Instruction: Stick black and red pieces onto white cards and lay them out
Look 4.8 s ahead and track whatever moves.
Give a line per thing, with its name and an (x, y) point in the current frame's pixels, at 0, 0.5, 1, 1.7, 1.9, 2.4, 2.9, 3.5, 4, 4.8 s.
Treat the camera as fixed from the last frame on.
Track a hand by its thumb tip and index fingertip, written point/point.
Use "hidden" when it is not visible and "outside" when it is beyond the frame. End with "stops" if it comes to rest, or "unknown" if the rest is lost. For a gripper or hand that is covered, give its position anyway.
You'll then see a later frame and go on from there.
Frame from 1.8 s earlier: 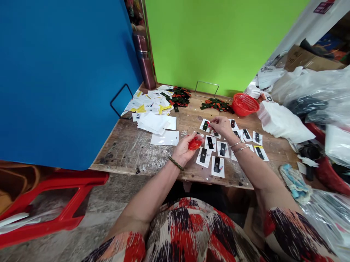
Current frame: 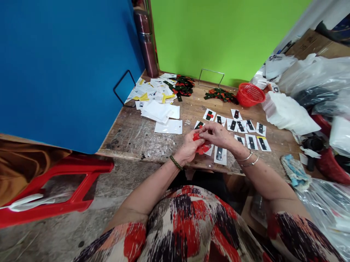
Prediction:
bunch of small red pieces: (201, 145) (208, 150) (205, 147) (210, 153) (208, 152) (198, 151) (211, 155) (216, 158) (215, 158) (221, 158)
left hand: (209, 139)/(204, 132) (218, 143)/(212, 140) (215, 139)/(209, 138) (222, 146)/(215, 143) (218, 145)/(211, 146) (208, 147)/(203, 145) (223, 151)/(216, 149) (229, 155)/(222, 152) (225, 150)/(222, 152) (231, 149)/(229, 151)
right hand: (200, 134)/(200, 136) (208, 137)/(209, 137) (217, 127)/(221, 132) (210, 139)/(212, 141) (216, 134)/(217, 137) (208, 142)/(210, 142) (221, 144)/(223, 148) (219, 144)/(219, 146) (227, 142)/(230, 147) (229, 139)/(229, 144)

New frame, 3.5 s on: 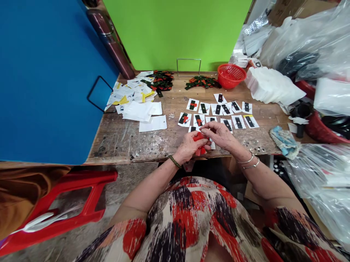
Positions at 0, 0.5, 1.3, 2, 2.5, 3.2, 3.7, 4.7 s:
bunch of small red pieces: (201, 144) (200, 145) (206, 143) (212, 141) (216, 143) (219, 135) (222, 131) (226, 127)
left hand: (212, 138)/(206, 138) (208, 135)/(206, 138) (214, 133)/(213, 135) (217, 133)/(218, 128) (224, 133)/(223, 132) (222, 129)/(221, 122) (220, 122)/(225, 123) (238, 128)/(232, 127)
right hand: (202, 131)/(203, 132) (208, 126)/(213, 131) (210, 124)/(213, 128) (224, 122)/(224, 123) (233, 119)/(235, 124) (228, 133)/(226, 130) (226, 127)/(222, 127) (250, 119)/(248, 120)

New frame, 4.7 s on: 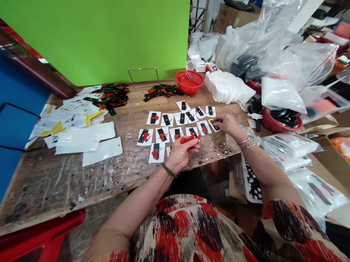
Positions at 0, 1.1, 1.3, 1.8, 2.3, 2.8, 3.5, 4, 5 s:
bunch of small red pieces: (189, 140) (168, 138) (170, 138) (163, 142) (158, 140) (172, 150) (165, 134) (170, 137) (173, 137)
left hand: (200, 140)/(195, 139) (174, 136)/(175, 134) (177, 136)/(177, 135) (171, 141)/(170, 135) (164, 138)/(162, 135) (178, 141)/(176, 137) (172, 133)/(170, 128) (181, 133)/(176, 134) (178, 136)/(177, 132)
right hand: (214, 124)/(213, 125) (183, 115)/(181, 114) (178, 125)/(178, 126) (169, 120)/(171, 121) (168, 117)/(166, 118) (166, 139)/(167, 141) (183, 105)/(183, 104) (174, 127)/(176, 130) (189, 115)/(188, 115)

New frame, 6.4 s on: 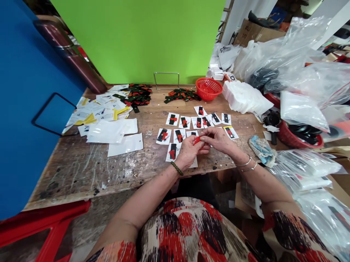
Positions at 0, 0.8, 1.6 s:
bunch of small red pieces: (197, 140) (202, 137) (207, 137)
right hand: (201, 138)/(202, 139) (218, 120)/(222, 122) (213, 134)/(213, 136)

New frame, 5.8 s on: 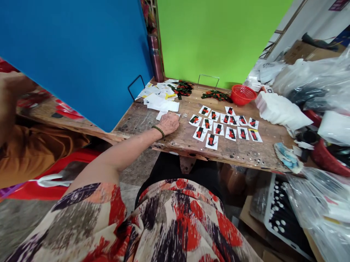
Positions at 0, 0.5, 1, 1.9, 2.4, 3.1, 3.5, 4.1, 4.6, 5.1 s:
small white plastic pouch: (165, 116) (204, 144) (206, 162) (218, 143) (222, 139) (226, 135) (219, 140) (231, 131) (232, 134) (215, 134)
left hand: (177, 121)/(176, 122) (193, 132)/(194, 134) (208, 148)/(211, 147) (221, 150)/(218, 154) (220, 146)/(218, 148) (222, 141)/(220, 145) (218, 143)/(216, 146) (221, 139)/(218, 142) (234, 150)/(231, 147) (222, 134)/(226, 133)

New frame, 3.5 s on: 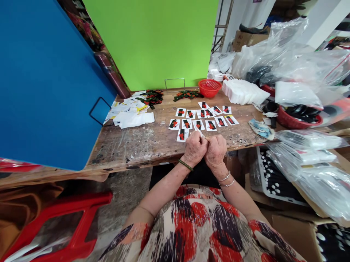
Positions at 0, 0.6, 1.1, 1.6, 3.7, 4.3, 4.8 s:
small white plastic pouch: (201, 135) (208, 124) (210, 127) (196, 132) (173, 128) stops
white card with yellow stripe and black piece: (231, 120) (231, 120) (231, 120) (231, 120) (232, 118) (196, 141) (192, 144)
left hand: (201, 138)/(200, 142) (203, 134)/(200, 138) (216, 141)/(213, 138) (202, 129)/(205, 126) (178, 124)/(179, 122) (179, 119)/(181, 121) (182, 119)/(184, 121)
right hand: (206, 138)/(205, 143) (209, 132)/(208, 134) (219, 127)/(215, 125) (210, 137)/(211, 127) (229, 117)/(230, 117) (194, 141)/(198, 137) (189, 147)/(193, 142)

